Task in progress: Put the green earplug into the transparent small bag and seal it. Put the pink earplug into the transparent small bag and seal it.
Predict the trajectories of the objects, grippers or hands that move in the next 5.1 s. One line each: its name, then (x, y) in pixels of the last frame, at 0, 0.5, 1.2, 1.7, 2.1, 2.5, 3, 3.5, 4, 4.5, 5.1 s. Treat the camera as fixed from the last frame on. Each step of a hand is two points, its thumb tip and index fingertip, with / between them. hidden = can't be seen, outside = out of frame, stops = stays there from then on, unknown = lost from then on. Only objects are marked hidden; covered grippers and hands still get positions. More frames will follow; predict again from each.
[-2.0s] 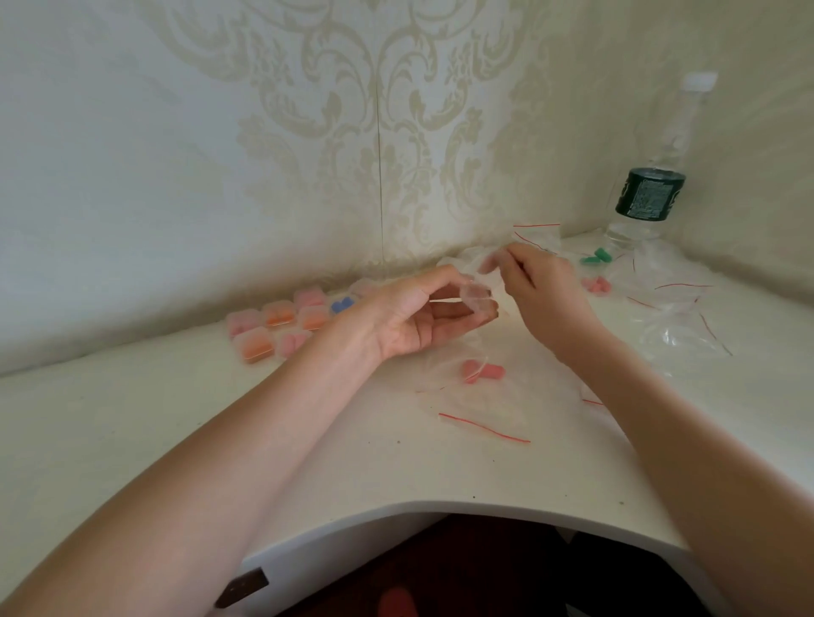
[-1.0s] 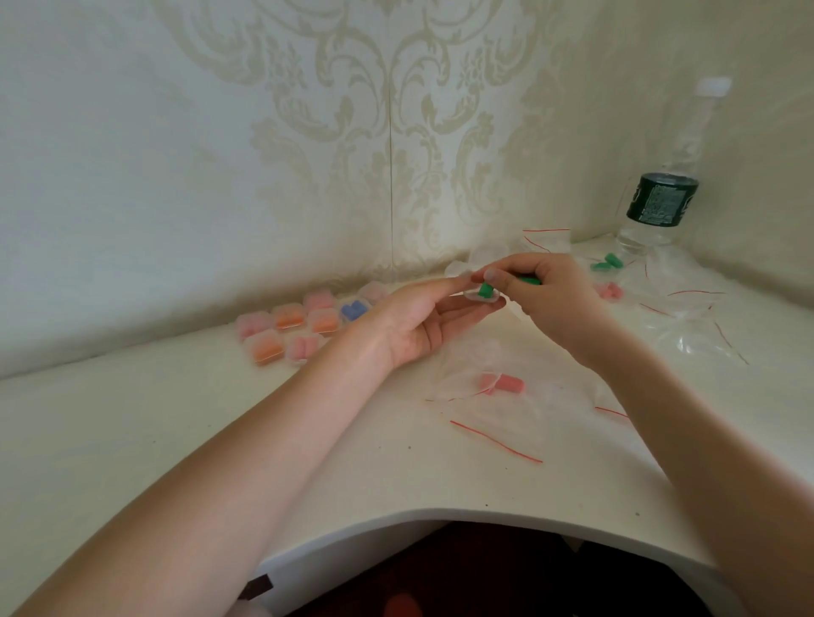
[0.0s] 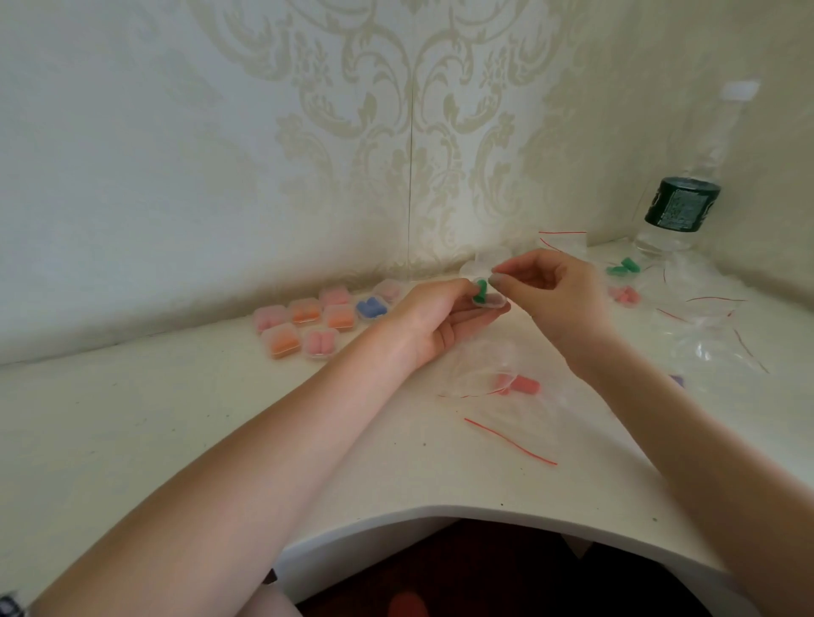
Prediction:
small clear plastic case: (486, 294) (491, 297) (478, 290) (487, 284) (504, 281) (409, 264) (402, 275) (395, 285) stops
pair of green earplugs: (482, 293) (491, 298) (477, 290) (490, 288) (506, 282) (410, 266) (402, 278) (395, 290) stops
clear zip bag with red seal: (481, 369) (481, 369) (481, 369) (481, 369) (481, 369) (479, 367) (518, 294) (665, 261) (728, 292) (691, 273) (691, 273)
clear zip bag with red seal: (516, 412) (516, 412) (516, 412) (516, 412) (516, 412) (516, 412) (516, 412) (516, 412) (516, 412) (511, 385) (492, 303)
pair of pink earplugs: (516, 384) (516, 384) (516, 384) (516, 384) (516, 384) (516, 384) (516, 384) (516, 384) (516, 384) (526, 367) hidden
left hand: (482, 297)/(496, 296) (487, 301)/(499, 302) (478, 294)/(485, 295) (476, 297)/(492, 299) (506, 293)/(496, 272) (412, 274)/(412, 254) (405, 283)/(407, 279) (629, 258)/(620, 254) (540, 267)/(560, 266) (436, 308)/(454, 305) (471, 279)/(472, 286)
right hand: (495, 277)/(496, 269) (493, 280)/(496, 274) (484, 280)/(495, 258) (488, 286)/(478, 266) (517, 258)/(516, 260) (466, 352)/(451, 329) (517, 291)/(524, 272) (686, 282)/(688, 241) (687, 265)/(690, 258) (487, 388)/(469, 336) (481, 283)/(495, 276)

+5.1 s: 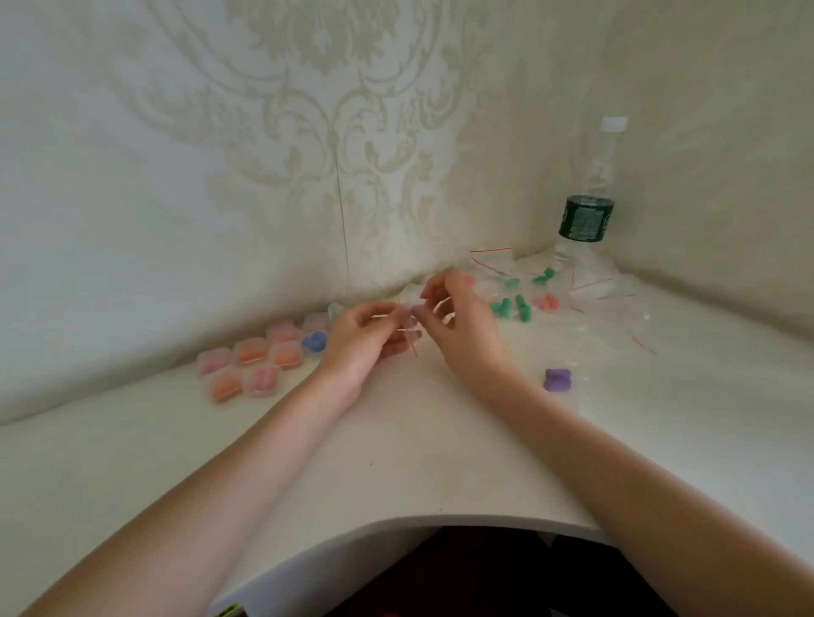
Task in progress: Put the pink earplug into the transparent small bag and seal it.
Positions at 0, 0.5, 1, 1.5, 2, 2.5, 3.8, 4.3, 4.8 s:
clear zip bag with red seal: (426, 324) (413, 327) (406, 323) (406, 324) (415, 322) (413, 328) (418, 322) (417, 307) (421, 316)
pair of pink earplugs: hidden hidden hidden hidden hidden hidden (420, 327) (406, 305) (415, 326)
left hand: (407, 304)/(408, 310) (406, 308)/(385, 310) (404, 305)/(377, 312) (402, 306)/(378, 313) (405, 304)/(396, 316) (405, 308)/(407, 342) (401, 310)/(397, 341) (379, 297)/(387, 307) (410, 321)/(398, 320)
right hand: (416, 307)/(427, 300) (402, 334)/(412, 322) (402, 329)/(402, 323) (393, 336)/(409, 323) (415, 311)/(424, 321) (416, 319)/(422, 332) (440, 305)/(431, 308) (455, 321)/(420, 297) (417, 317)/(411, 315)

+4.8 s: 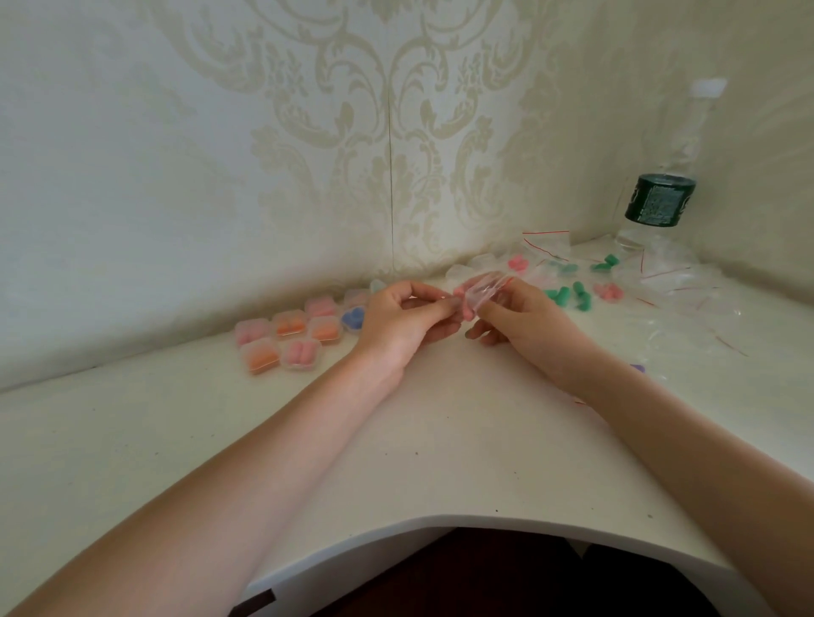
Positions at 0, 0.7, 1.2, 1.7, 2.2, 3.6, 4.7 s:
clear zip bag with red seal: (474, 296) (470, 298) (451, 295) (436, 303) (472, 312) hidden hidden
pair of pink earplugs: (466, 307) (466, 302) (471, 299) (535, 272) hidden hidden hidden
left hand: (460, 301)/(447, 299) (457, 298)/(446, 297) (421, 285)/(420, 289) (389, 300)/(392, 276) (445, 303)/(465, 300) (469, 326)/(463, 266) (449, 288)/(457, 289)
right hand: (468, 297)/(462, 295) (461, 307)/(459, 296) (464, 300)/(465, 296) (529, 270)/(528, 267) (514, 305)/(473, 302) (456, 300)/(461, 310) (454, 300)/(440, 278)

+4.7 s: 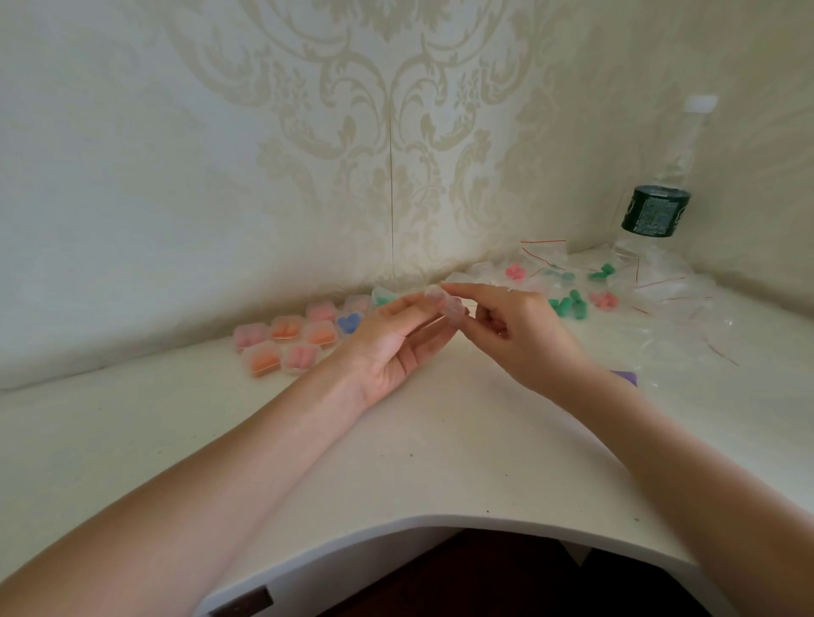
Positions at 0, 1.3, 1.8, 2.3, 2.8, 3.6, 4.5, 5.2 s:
pair of pink earplugs: hidden hidden hidden hidden (471, 305) (455, 324) stops
small clear plastic case: (450, 308) (461, 316) (446, 312) (473, 321) (435, 327) (452, 328) stops
left hand: (446, 296)/(453, 296) (471, 332)/(466, 292) (447, 316)/(444, 308) (477, 343)/(474, 325) (423, 303)/(416, 312) (454, 322)/(473, 317) (452, 332)/(465, 326) (444, 328)/(459, 321)
right hand: (451, 307)/(438, 285) (489, 319)/(464, 326) (443, 302)/(465, 319) (471, 301)/(471, 313) (462, 302)/(466, 303) (457, 315)/(452, 316) (476, 316)/(458, 304) (456, 317)/(456, 301)

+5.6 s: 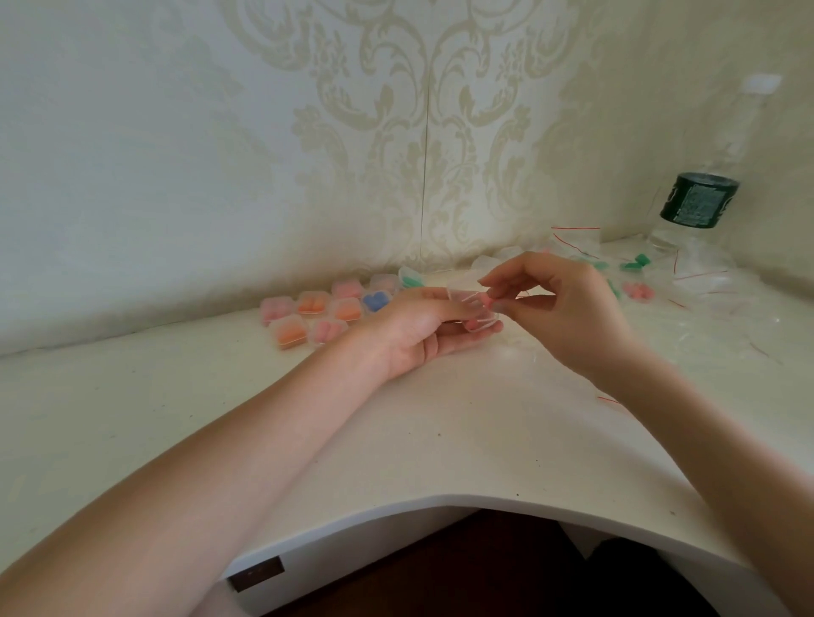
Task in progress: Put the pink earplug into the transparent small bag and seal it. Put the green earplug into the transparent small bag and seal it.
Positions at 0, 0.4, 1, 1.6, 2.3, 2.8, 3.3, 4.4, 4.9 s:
clear zip bag with red seal: (523, 343) (523, 343) (523, 343) (523, 343) (518, 314) (762, 209) (691, 273) stops
pair of pink earplugs: (481, 312) (480, 318) (477, 308) hidden hidden (413, 312) (413, 312) hidden hidden
small clear plastic case: (473, 309) (480, 313) (476, 308) (451, 284) (428, 301) (413, 311) (413, 311) hidden hidden
clear zip bag with red seal: (585, 293) (585, 293) (585, 293) (585, 293) (585, 293) (585, 293) (593, 292) (508, 299) (498, 306)
pair of green earplugs: (599, 294) (599, 294) (599, 294) (599, 294) (599, 294) (599, 294) (598, 293) (523, 305) hidden
left hand: (489, 312)/(493, 306) (486, 304)/(492, 308) (455, 308)/(494, 306) (467, 282)/(462, 278) (493, 316)/(486, 307) (517, 301)/(527, 285) (564, 299)/(553, 304) (487, 292)/(468, 288) (498, 285)/(472, 289)
right hand: (496, 303)/(484, 285) (505, 300)/(484, 288) (477, 316)/(474, 299) (517, 275)/(518, 263) (507, 294)/(505, 285) outside (710, 293)/(689, 294) (478, 301)/(509, 284) (482, 307)/(489, 301)

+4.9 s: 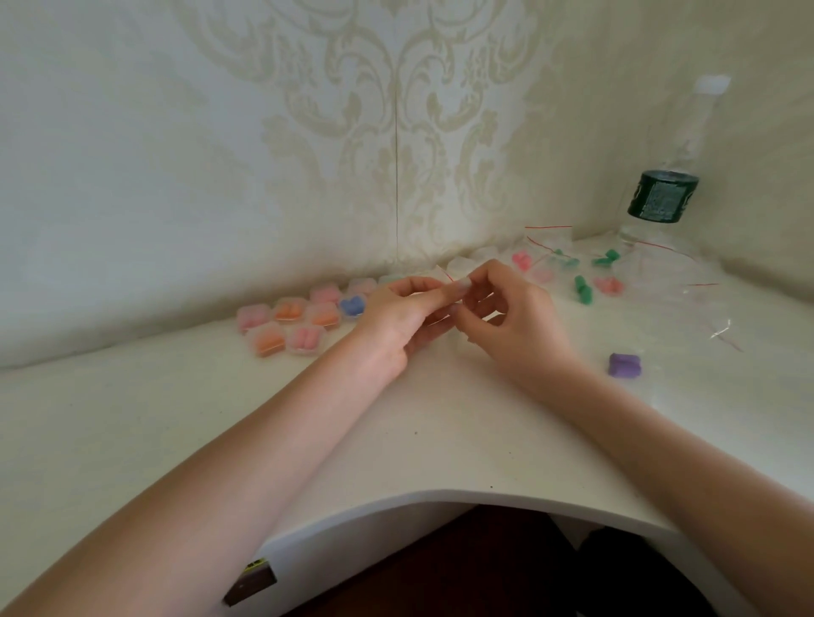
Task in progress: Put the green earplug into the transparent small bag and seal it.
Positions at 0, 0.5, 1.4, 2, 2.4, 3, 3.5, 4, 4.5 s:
clear zip bag with red seal: (464, 305) (469, 310) (475, 284) (469, 284) (473, 291) (470, 280) (470, 276) (471, 301) (471, 289)
pair of green earplugs: hidden hidden (462, 289) (460, 292) (460, 291) (460, 282) (465, 285) (467, 309) (471, 293)
left hand: (469, 284)/(445, 289) (472, 297)/(451, 294) (436, 265)/(431, 271) (456, 292)/(442, 290) (457, 305)/(445, 289) (437, 282)/(433, 286) (452, 299)/(449, 295) (459, 301)/(445, 297) (452, 286)/(442, 294)
right hand: (455, 307)/(461, 301) (477, 293)/(475, 303) (516, 302)/(496, 304) (474, 292)/(467, 292) (463, 304)/(459, 285) (479, 289)/(476, 289) (476, 280)/(473, 284) (463, 316)/(465, 315) (464, 300)/(468, 298)

